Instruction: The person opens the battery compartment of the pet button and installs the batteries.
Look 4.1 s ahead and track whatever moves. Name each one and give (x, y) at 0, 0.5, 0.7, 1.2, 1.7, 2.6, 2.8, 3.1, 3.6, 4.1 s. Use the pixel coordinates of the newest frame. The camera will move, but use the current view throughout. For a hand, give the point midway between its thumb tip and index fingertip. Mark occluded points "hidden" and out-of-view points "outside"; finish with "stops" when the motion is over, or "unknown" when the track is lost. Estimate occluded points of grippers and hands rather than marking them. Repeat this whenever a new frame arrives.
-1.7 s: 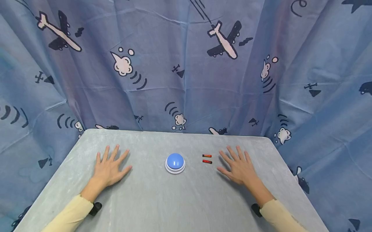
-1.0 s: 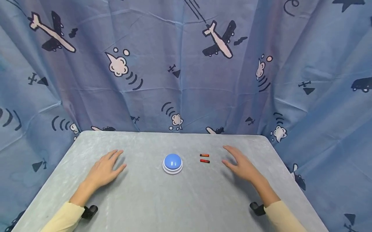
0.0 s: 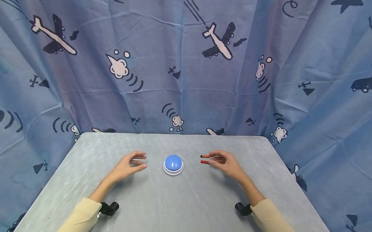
left hand: (152, 159) (164, 160) (167, 161) (172, 162) (175, 162) (178, 162) stops
right hand: (215, 158) (204, 159) (199, 160) (190, 161) (185, 161) (182, 163) (182, 163) (182, 164) stops

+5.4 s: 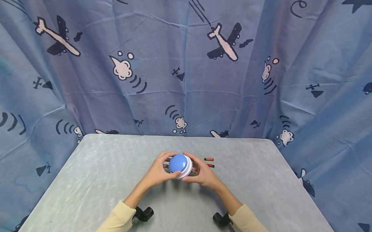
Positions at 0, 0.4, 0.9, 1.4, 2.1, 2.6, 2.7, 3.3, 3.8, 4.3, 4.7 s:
blue and white pet button: (181, 166) (182, 166) (183, 167) (183, 167) (182, 167) (184, 170) (184, 170) (186, 171) (186, 172) (184, 176) (182, 176)
left hand: (187, 163) (188, 163) (189, 164) (189, 164) (191, 165) (193, 168) (193, 169) (192, 168) (190, 170) (187, 175) (185, 174)
right hand: (190, 165) (190, 166) (191, 167) (192, 166) (193, 167) (193, 169) (193, 170) (193, 171) (193, 172) stops

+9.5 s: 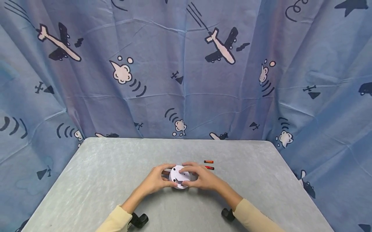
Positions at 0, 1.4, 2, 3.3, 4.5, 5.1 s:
white battery cover: (181, 179) (181, 177) (184, 173) (214, 171) (212, 180) (212, 180)
right hand: (187, 178) (190, 175) (194, 171) (223, 170) (225, 167) (224, 162)

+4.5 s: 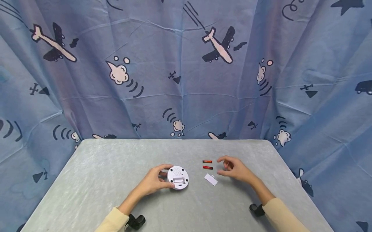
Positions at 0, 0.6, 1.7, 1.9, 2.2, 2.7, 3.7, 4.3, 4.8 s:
red and black battery: (208, 162) (208, 162) (208, 162) (208, 162) (208, 161) (207, 159) (200, 165) (191, 170) (184, 174)
right hand: (223, 167) (222, 161) (215, 162) (214, 162) (215, 162) (215, 160) (207, 166) (199, 171) (192, 175)

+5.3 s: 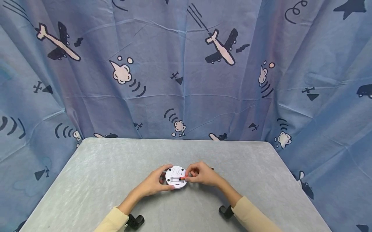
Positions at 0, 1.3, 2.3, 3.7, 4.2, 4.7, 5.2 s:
red and black battery: (184, 178) (178, 179) stops
right hand: (191, 178) (191, 170) (186, 174) (193, 167) (206, 162) (215, 163) (218, 167)

